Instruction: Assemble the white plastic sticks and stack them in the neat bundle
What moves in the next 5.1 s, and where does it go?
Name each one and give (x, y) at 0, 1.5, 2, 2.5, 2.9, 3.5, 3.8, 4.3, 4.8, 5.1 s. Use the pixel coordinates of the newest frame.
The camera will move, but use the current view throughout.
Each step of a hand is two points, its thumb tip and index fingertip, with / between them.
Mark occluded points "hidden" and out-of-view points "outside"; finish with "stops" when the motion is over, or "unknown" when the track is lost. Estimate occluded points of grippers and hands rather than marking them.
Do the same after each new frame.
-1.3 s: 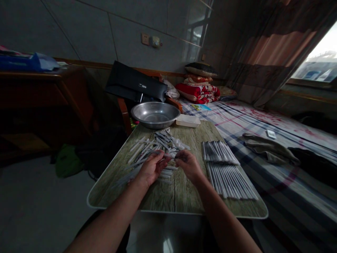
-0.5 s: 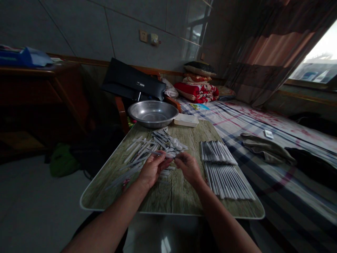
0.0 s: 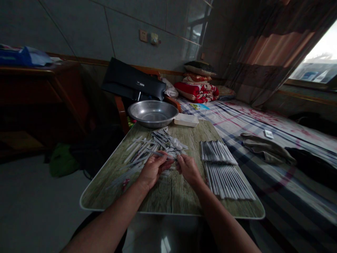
white plastic stick: (166, 157) (166, 156) (165, 156) (153, 155) (151, 158) (156, 159) (160, 156) (167, 155) (178, 162) (179, 160)
clear plastic sleeve: hidden hidden hidden hidden hidden hidden (170, 163) (176, 153) (184, 157) (183, 158)
left hand: (168, 156)/(164, 154) (169, 157)/(166, 155) (168, 157)/(166, 156) (153, 150)/(152, 149) (153, 149)/(156, 151) (159, 152)/(162, 155) (165, 154)/(166, 159) (169, 158)/(171, 160) (177, 166)/(181, 165) (177, 166)/(181, 164)
right hand: (177, 156)/(176, 165) (175, 159)/(177, 162) (176, 160)/(176, 164) (182, 159)/(178, 155) (176, 163)/(171, 160) (178, 162)/(173, 155) (177, 163)/(172, 160) (179, 156)/(178, 153) (190, 152)/(190, 151) (188, 155)/(188, 153)

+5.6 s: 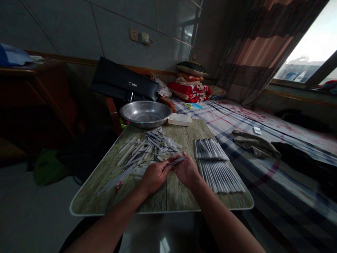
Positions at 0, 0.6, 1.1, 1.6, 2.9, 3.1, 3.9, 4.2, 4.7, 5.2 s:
white plastic stick: (176, 162) (176, 163) (177, 164) (172, 168) (200, 175) (200, 175) (201, 177) (201, 177) (201, 177) hidden
white plastic stick: hidden hidden hidden hidden hidden (158, 162) (136, 150) (135, 151) (147, 159) (151, 160)
clear plastic sleeve: (178, 161) (178, 162) (179, 163) (173, 167) (200, 175) (200, 175) hidden hidden hidden hidden
left hand: (172, 167)/(175, 169) (172, 168)/(175, 167) (172, 169)/(175, 167) (170, 170)/(167, 171) (164, 166)/(169, 162) (159, 163)/(164, 160) (139, 149)/(141, 148) (138, 149)/(140, 147) (150, 164)/(155, 163) (151, 165)/(158, 162)
right hand: (183, 151)/(175, 158) (184, 152)/(168, 161) (184, 154)/(171, 159) (177, 165)/(177, 167) (203, 173)/(200, 174) (202, 173)/(199, 173) (169, 165)/(167, 166) (165, 165)/(165, 164) (172, 160)/(171, 160) (180, 162)/(178, 160)

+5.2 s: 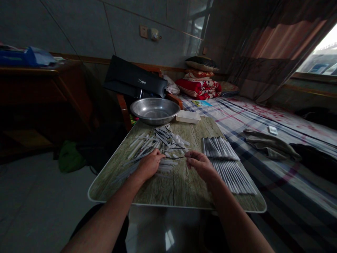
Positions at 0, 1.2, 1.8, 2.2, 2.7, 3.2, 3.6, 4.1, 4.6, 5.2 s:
white plastic stick: (159, 155) (162, 151) (163, 152) (162, 153) (165, 154) (158, 145) (159, 147) (168, 155) (173, 156) (173, 156)
thin dark refill rod: (179, 157) (187, 149) (184, 150) (181, 151) (176, 151) hidden hidden hidden hidden hidden
small plastic tip: hidden hidden hidden hidden hidden hidden (177, 141) (176, 152) (178, 154) (179, 154)
left hand: (159, 160)/(166, 159) (163, 154)/(165, 153) (164, 155)/(166, 155) (163, 155)/(166, 155) (166, 158)/(168, 157) (162, 150)/(161, 138) (162, 152)/(164, 141) (170, 157)/(174, 153) (175, 159)/(179, 154) (175, 159)/(180, 155)
right hand: (188, 160)/(186, 157) (203, 146)/(201, 146) (200, 147)/(197, 147) (198, 147)/(195, 148) (186, 153)/(183, 151) (181, 143)/(178, 143) (179, 144)/(177, 145) (176, 155)/(173, 152) (181, 157)/(175, 156) (181, 157)/(178, 153)

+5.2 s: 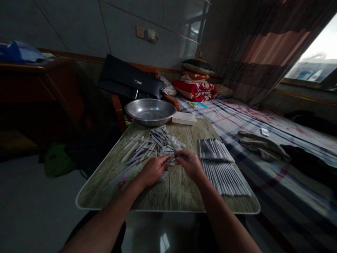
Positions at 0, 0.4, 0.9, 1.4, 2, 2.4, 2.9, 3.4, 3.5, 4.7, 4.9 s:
white plastic stick: (168, 159) (169, 159) (170, 160) (169, 161) (170, 161) (170, 161) (169, 163) (146, 150) (148, 151) (158, 152) (161, 153)
clear plastic sleeve: hidden hidden hidden hidden hidden hidden hidden hidden (166, 163) (171, 154) (171, 155)
left hand: (171, 162)/(176, 157) (170, 163)/(176, 158) (169, 164)/(175, 159) (167, 164)/(173, 159) (167, 165)/(174, 160) (167, 164)/(172, 160) (170, 166)/(175, 164) (146, 143)/(148, 142) (146, 144)/(146, 143) (159, 149)/(154, 149) (161, 151)/(157, 150)
right hand: (176, 159)/(174, 156) (175, 160)/(173, 158) (175, 162)/(175, 160) (175, 163)/(175, 163) (175, 160)/(175, 165) (174, 161)/(175, 166) (174, 162)/(177, 167) (179, 161)/(175, 159) (175, 164)/(170, 160) (180, 155)/(179, 152) (179, 156)/(180, 155)

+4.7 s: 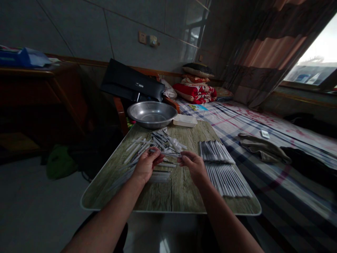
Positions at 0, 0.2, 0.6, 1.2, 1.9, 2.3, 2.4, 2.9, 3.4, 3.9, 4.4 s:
white plastic stick: (161, 154) (163, 155) (173, 165) (177, 166) (177, 165) (180, 175) (190, 174) (219, 181) (217, 181) (208, 178) (206, 177)
white plastic stick: hidden hidden hidden hidden hidden hidden hidden hidden hidden (159, 158) (151, 152)
clear plastic sleeve: (173, 155) (173, 156) (176, 165) (178, 166) (178, 165) (179, 175) (190, 174) (218, 181) (217, 181) (208, 178) hidden
left hand: (161, 151)/(156, 151) (163, 153)/(159, 152) (169, 166)/(170, 167) (173, 168)/(176, 166) (172, 166)/(175, 166) (171, 170)/(176, 164) (170, 167)/(174, 159) (167, 165)/(170, 160) (166, 164)/(169, 160) (162, 158)/(165, 156) (154, 152)/(158, 150)
right hand: (182, 156)/(181, 154) (181, 158)/(181, 157) (184, 159)/(182, 159) (186, 159)/(185, 159) (185, 161)/(182, 163) (189, 186)/(183, 181) (200, 184)/(193, 181) (222, 183)/(216, 174) (218, 180)/(213, 175) (208, 169)/(205, 168) (181, 169)/(175, 165)

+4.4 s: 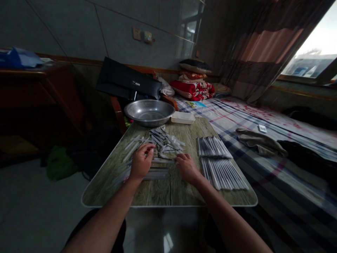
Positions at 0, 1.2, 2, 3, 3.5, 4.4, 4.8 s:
white plastic stick: (149, 149) (155, 150) (145, 149) (159, 160) (140, 147) (144, 145) (147, 146)
left hand: (152, 149)/(155, 147) (159, 146)/(159, 149) (148, 145)/(145, 146) (163, 157)/(161, 156) (141, 145)/(141, 146) (144, 144)/(143, 145) (148, 146)/(147, 146)
right hand: (179, 165)/(174, 161) (177, 163)/(173, 159) (179, 165)/(178, 166) (167, 163)/(169, 163) (170, 158)/(164, 154) (167, 142)/(166, 143) (163, 144)/(163, 144)

